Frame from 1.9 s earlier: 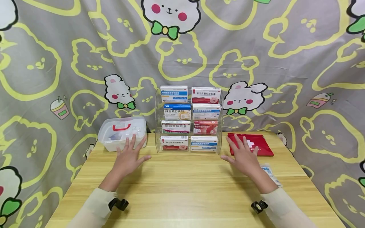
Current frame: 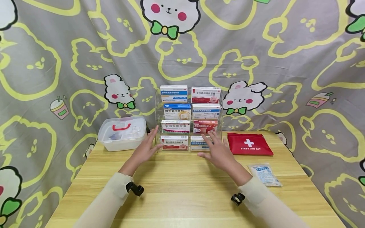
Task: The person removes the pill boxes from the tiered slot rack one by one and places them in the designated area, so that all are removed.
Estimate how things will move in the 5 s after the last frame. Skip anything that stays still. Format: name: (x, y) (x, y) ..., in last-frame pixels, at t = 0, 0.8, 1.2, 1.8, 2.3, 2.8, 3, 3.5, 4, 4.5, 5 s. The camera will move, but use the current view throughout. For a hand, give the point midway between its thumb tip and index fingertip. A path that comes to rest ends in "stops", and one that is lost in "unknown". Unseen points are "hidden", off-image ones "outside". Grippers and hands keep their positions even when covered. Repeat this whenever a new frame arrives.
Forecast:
right hand: (200, 144) (192, 142) (188, 140) (185, 138) (184, 139) (184, 139) (184, 139) (185, 138) (186, 136) stops

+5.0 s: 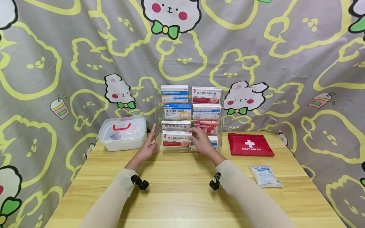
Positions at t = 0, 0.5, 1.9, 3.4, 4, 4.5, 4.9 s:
white and red pill box: (177, 139) (177, 138) (178, 158) (176, 166) stops
right hand: (188, 134) (188, 134) (190, 152) (186, 162) (186, 162) (183, 168) (183, 171)

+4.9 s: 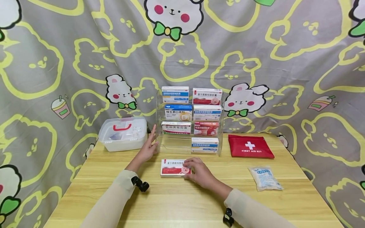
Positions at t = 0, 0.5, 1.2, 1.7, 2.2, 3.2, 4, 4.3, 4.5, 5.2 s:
white and red pill box: (176, 168) (176, 164) (175, 159) stops
right hand: (183, 172) (183, 168) (182, 164) (182, 163) (182, 163) (193, 153) (204, 141) stops

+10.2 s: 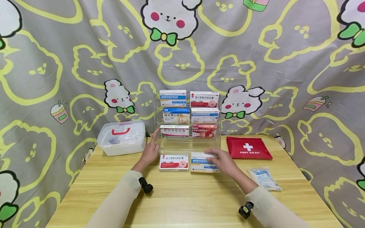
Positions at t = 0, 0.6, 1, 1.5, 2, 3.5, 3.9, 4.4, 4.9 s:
right hand: (206, 157) (207, 161) (206, 164) (205, 164) (206, 165) (210, 174) (209, 171) stops

